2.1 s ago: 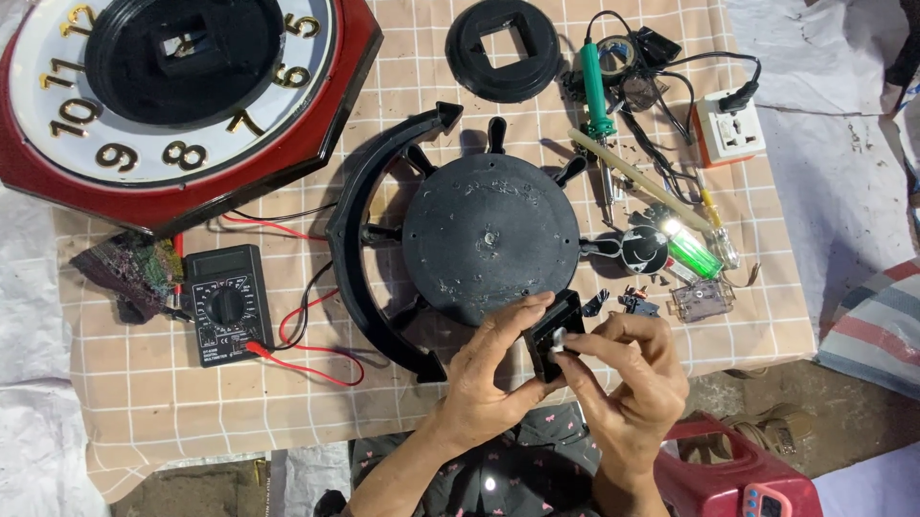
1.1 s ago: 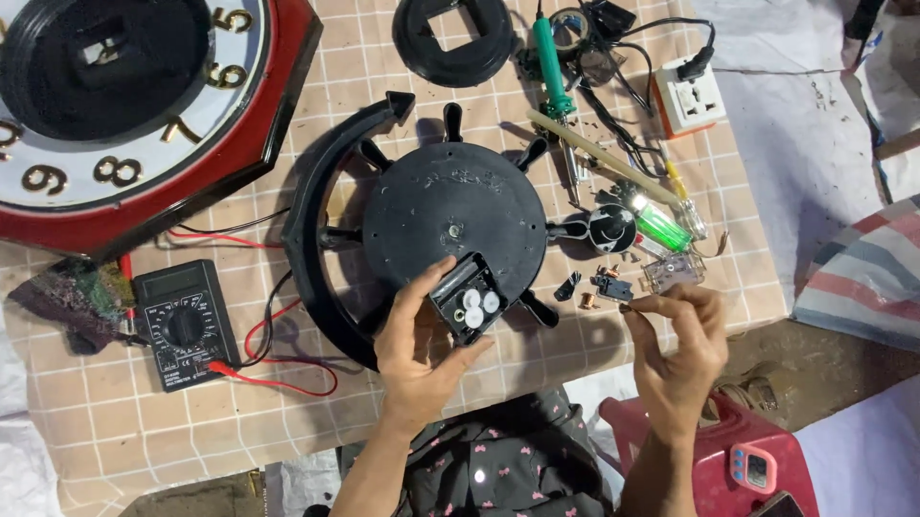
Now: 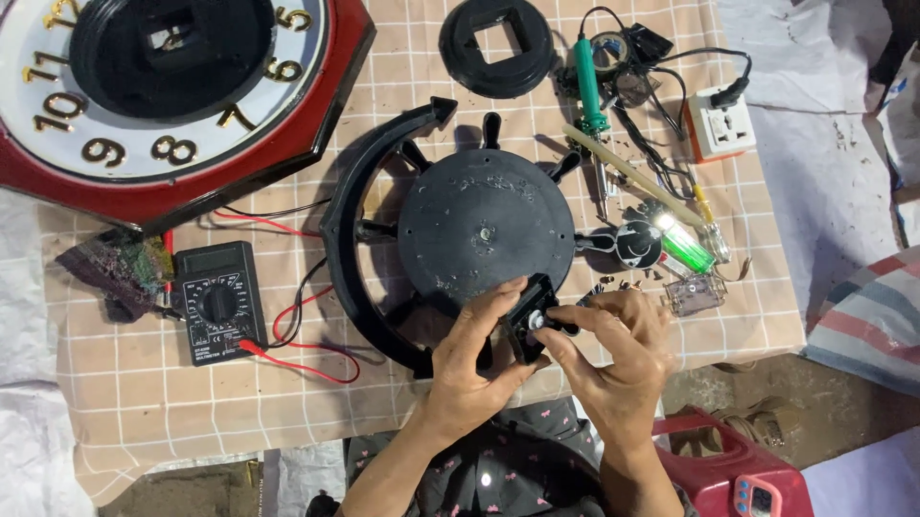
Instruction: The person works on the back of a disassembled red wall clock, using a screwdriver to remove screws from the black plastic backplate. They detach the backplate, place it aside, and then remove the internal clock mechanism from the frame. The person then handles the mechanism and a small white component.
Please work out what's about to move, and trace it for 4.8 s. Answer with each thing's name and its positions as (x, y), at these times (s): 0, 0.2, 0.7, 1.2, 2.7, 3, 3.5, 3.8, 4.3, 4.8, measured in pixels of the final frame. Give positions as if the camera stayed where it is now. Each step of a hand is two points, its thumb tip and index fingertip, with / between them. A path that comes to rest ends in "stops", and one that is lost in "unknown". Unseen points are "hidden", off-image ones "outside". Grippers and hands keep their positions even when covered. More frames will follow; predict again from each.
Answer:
black square clock mechanism: (533, 319) (530, 320) (529, 322) (529, 322) (527, 319) (511, 304) (469, 253) (497, 246) stops
small white plastic gear: (536, 319) (538, 321) (544, 323) (569, 317) (610, 317) (609, 320) (614, 318) (626, 323) (622, 346) (623, 349)
left hand: (540, 354)/(517, 295) (543, 358)/(518, 296) (546, 359)/(516, 295) (545, 366)/(511, 288) (544, 357)/(507, 286) (526, 339)/(484, 277) (486, 290)/(444, 235) (503, 281)/(481, 218) (523, 302)/(495, 239) (612, 346)/(610, 341)
right hand: (536, 332)/(555, 314) (537, 325)/(548, 317) (549, 326)/(555, 314) (581, 321)/(584, 314) (617, 319)/(617, 309) (617, 322)/(616, 313) (621, 321)/(623, 311) (634, 327)/(634, 317) (631, 352)/(627, 340) (628, 350)/(616, 339)

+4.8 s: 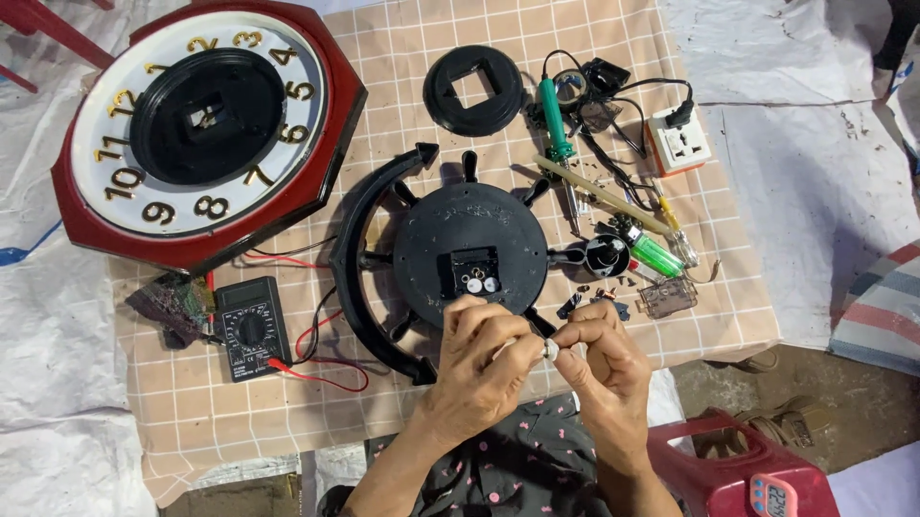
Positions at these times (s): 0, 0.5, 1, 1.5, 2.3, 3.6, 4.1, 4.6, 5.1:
small white plastic gear: (551, 349) (540, 322) (569, 367) (586, 381) (644, 374) (569, 357) (562, 355) (569, 365) (529, 370)
left hand: (537, 347)/(539, 343) (537, 328)/(544, 315) (563, 367)/(566, 355) (579, 382)/(579, 372) (559, 293)/(569, 292) (556, 353)/(554, 350) (558, 360)/(551, 342) (566, 368)/(567, 346) (533, 377)/(531, 359)
right hand: (558, 350)/(554, 342) (545, 323)/(551, 309) (588, 371)/(578, 357) (593, 383)/(598, 372) (645, 373)/(651, 370) (594, 366)/(580, 357) (572, 364)/(575, 351) (571, 368)/(573, 358) (561, 373)/(557, 363)

